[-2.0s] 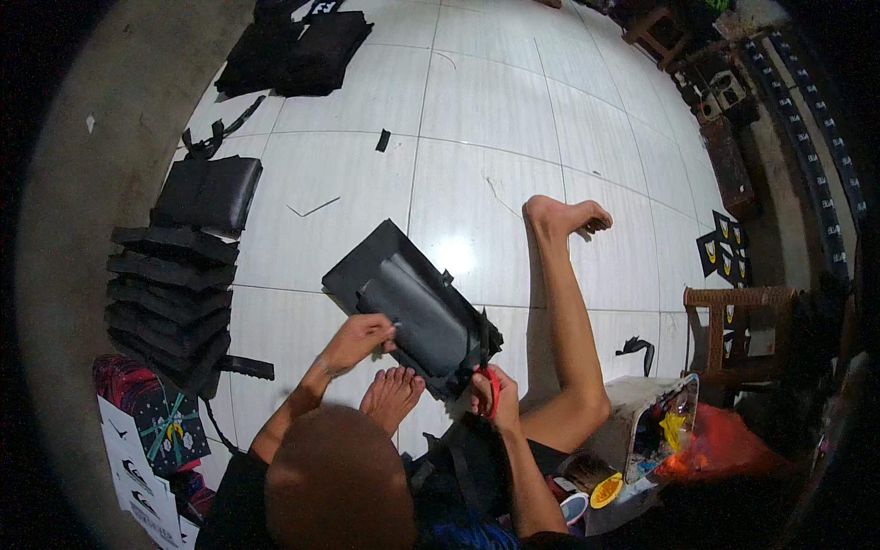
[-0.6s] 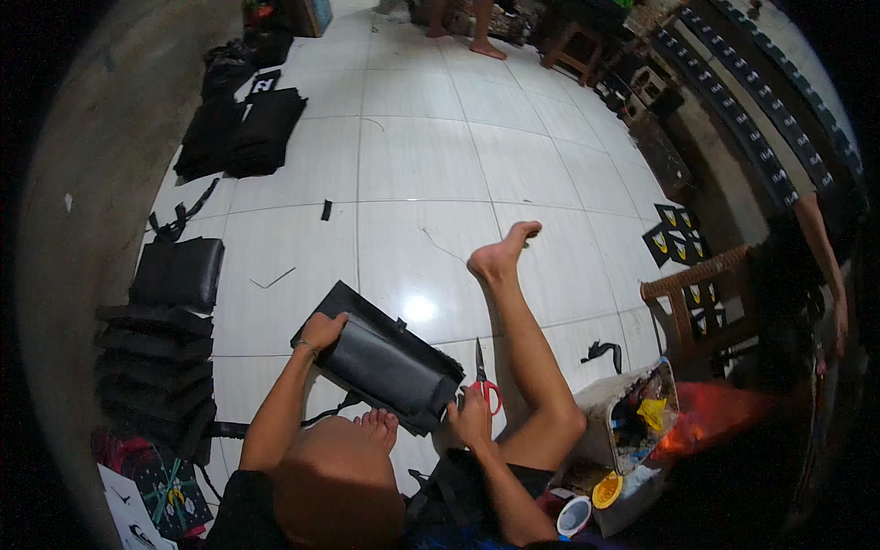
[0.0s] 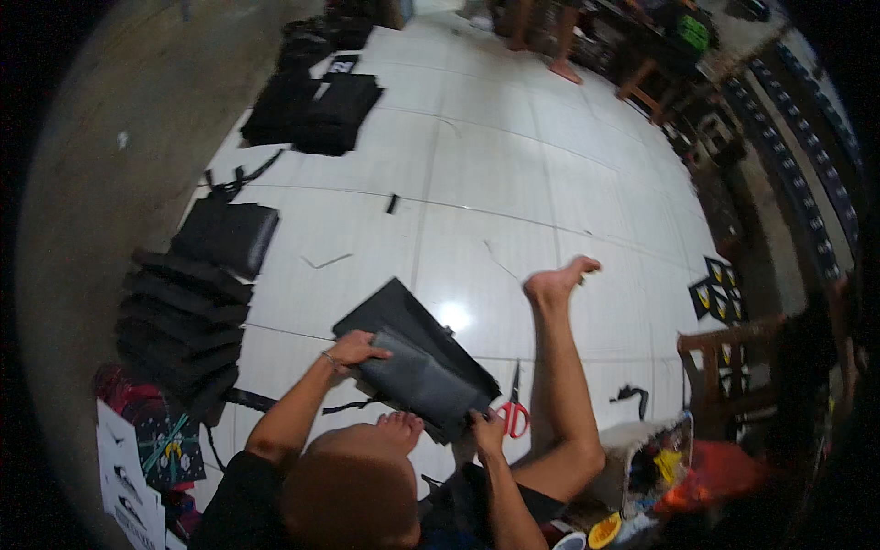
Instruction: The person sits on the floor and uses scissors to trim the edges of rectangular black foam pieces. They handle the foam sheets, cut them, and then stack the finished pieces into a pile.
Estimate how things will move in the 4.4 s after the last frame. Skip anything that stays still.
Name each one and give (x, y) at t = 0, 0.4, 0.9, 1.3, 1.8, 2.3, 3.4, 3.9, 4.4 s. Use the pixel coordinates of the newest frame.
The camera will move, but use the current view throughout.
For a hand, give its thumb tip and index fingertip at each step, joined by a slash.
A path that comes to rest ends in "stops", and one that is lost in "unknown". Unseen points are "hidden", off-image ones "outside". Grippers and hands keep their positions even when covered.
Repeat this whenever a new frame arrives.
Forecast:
red-handled scissors: (514, 404) (514, 404) (514, 404) (511, 394) (502, 404) (570, 508) hidden hidden hidden
stack of glossy black rectangular sheets: (424, 384) (394, 371) (371, 356) (434, 372) (433, 368) (448, 383) (456, 391) (443, 342) (436, 352)
left hand: (392, 351)/(388, 353) (346, 360)/(348, 345) (319, 356)/(324, 338) (399, 369)/(399, 361) (393, 363)/(392, 363) (412, 374)/(415, 381) (414, 396)/(419, 387) (407, 349)/(409, 341) (404, 367)/(401, 358)
right hand: (473, 411)/(473, 408) (466, 382)/(465, 369) (452, 322)/(442, 323) (499, 408)/(523, 397) (492, 401)/(500, 401) (567, 506)/(573, 500) (476, 419)/(495, 399) (434, 377)/(454, 356) (409, 379)/(418, 358)

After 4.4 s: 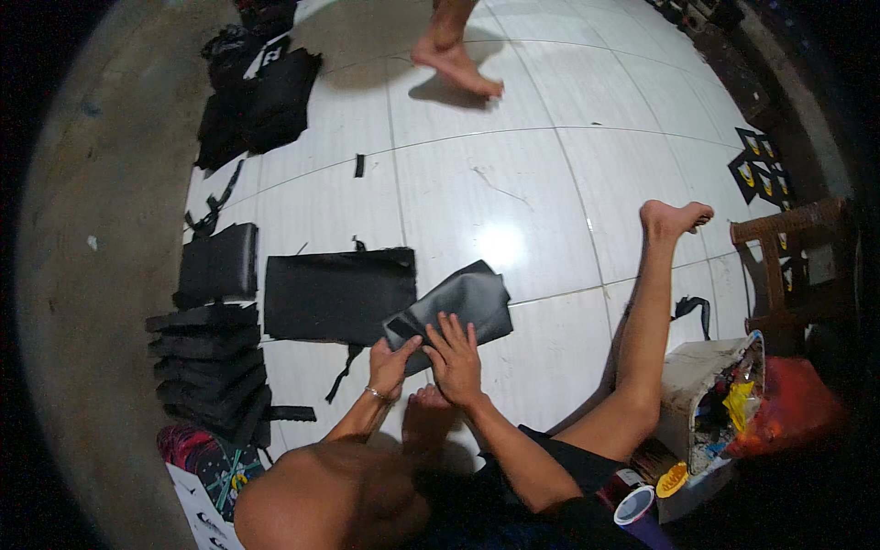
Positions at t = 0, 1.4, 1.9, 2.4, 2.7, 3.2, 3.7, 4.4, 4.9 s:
stack of glossy black rectangular sheets: (448, 313) (433, 349) (436, 344) (434, 346) (429, 350) (429, 348) (437, 346) (448, 347) (430, 350)
black rectangular sheet: (451, 305) (585, 325) (585, 325) (585, 325) (585, 325) hidden hidden hidden hidden
black rectangular sheet: hidden (449, 319) (543, 307) (580, 301) (534, 316) (554, 310) (562, 304) (564, 308) hidden
black rectangular sheet: hidden hidden hidden hidden hidden hidden hidden (449, 343) (547, 310)
left hand: (418, 341)/(414, 331) (414, 347)/(408, 335) (397, 350)/(393, 341) (399, 356)/(394, 347) (397, 357)/(394, 347) (395, 357)/(390, 348) (396, 362)/(398, 350) (421, 355)/(417, 348) (394, 357)/(393, 351)
right hand: (427, 352)/(430, 326) (473, 321)/(471, 316) (582, 306)/(579, 301) (606, 299)/(596, 293) (579, 307)/(567, 305) (587, 315)/(598, 314) (598, 312)/(606, 310) (449, 352)/(447, 344) (581, 299)/(577, 296)

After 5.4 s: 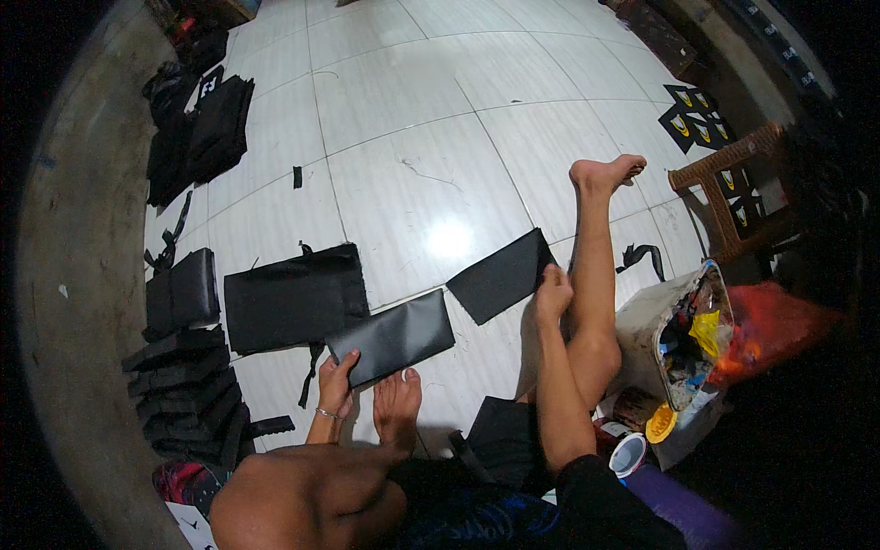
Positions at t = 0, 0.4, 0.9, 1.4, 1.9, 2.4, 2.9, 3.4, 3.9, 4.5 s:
black rectangular sheet: hidden (401, 329) (407, 321) (490, 280) (505, 274) (510, 274) (510, 274) hidden hidden hidden
black rectangular sheet: hidden hidden hidden hidden hidden hidden (404, 327) (488, 277) (506, 273) (508, 271)
left hand: (356, 351)/(356, 347) (372, 353)/(370, 346) (378, 344)/(375, 337) (357, 349)/(354, 342) (360, 350)/(358, 345) (367, 358)/(368, 351) (382, 348)/(376, 343) (356, 345)/(353, 339) (354, 348)/(351, 342) (350, 359)/(349, 347)
right hand: (549, 268)/(551, 266) (389, 362)/(398, 332) (431, 310)/(430, 308) (529, 267)/(526, 265) (546, 259)/(547, 258) (482, 307)/(500, 278) (406, 344)/(402, 334) (523, 265)/(522, 269) (547, 259)/(544, 263) (482, 303)/(496, 276)

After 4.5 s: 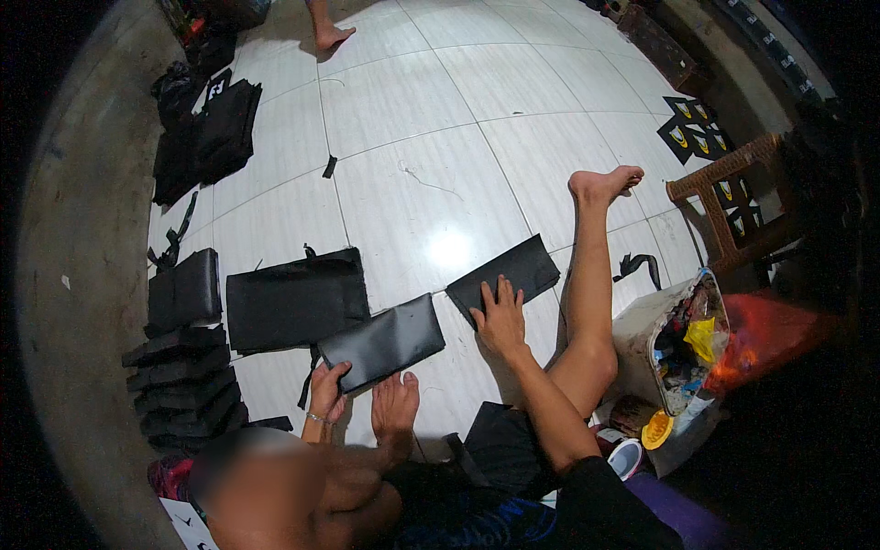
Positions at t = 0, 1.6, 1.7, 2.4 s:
black rectangular sheet: (382, 342) (502, 282) stops
right hand: (476, 310)/(490, 284) (534, 271)/(526, 268) (535, 272)/(528, 269) (448, 322)/(456, 301)

